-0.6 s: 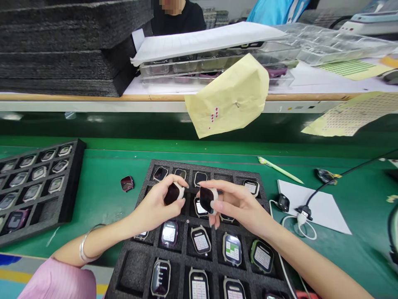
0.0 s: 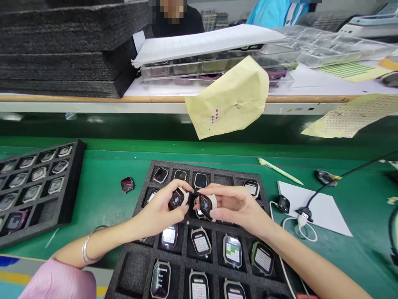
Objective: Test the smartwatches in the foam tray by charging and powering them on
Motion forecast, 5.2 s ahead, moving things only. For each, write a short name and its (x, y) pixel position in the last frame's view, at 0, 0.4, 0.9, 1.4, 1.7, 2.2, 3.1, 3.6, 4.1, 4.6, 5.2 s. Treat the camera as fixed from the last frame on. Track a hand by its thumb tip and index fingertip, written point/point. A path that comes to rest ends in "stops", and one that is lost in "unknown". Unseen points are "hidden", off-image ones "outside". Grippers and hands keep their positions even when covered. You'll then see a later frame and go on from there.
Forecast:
silver-cased smartwatch: (178, 198) (179, 199) (178, 196) (177, 195) (178, 193) (177, 195) (177, 191) (182, 191) (182, 194) (180, 196) (182, 190)
silver-cased smartwatch: (208, 205) (209, 204) (212, 203) (211, 200) (211, 199) (210, 200) (209, 195) (209, 191) (210, 194) (204, 196) (207, 200)
left hand: (186, 206)/(191, 191) (186, 208)/(193, 193) (185, 203)/(191, 187) (185, 203)/(192, 187) (186, 201)/(191, 185) (184, 202)/(191, 188) (188, 199)/(190, 179) (183, 192)/(189, 180) (185, 198)/(190, 181) (186, 204)/(193, 189) (187, 196)/(195, 178)
right hand: (211, 214)/(200, 192) (212, 212)/(202, 190) (215, 210)/(204, 187) (214, 205)/(204, 185) (214, 206)/(203, 185) (213, 206)/(202, 186) (213, 195)/(202, 180) (212, 187)/(202, 172) (211, 191)/(202, 173) (207, 200)/(201, 183) (212, 203)/(200, 184)

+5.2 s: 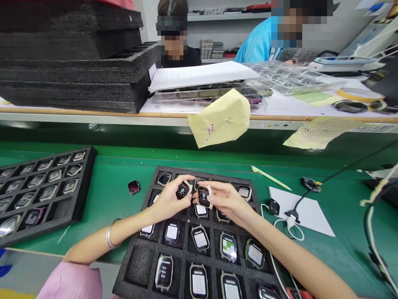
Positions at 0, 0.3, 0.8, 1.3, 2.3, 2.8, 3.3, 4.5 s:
right hand: (208, 198)/(199, 184) (208, 200)/(200, 183) (206, 201)/(199, 183) (205, 197)/(199, 180) (204, 199)/(198, 183) (203, 196)/(199, 181) (204, 196)/(199, 181) (207, 188)/(198, 177)

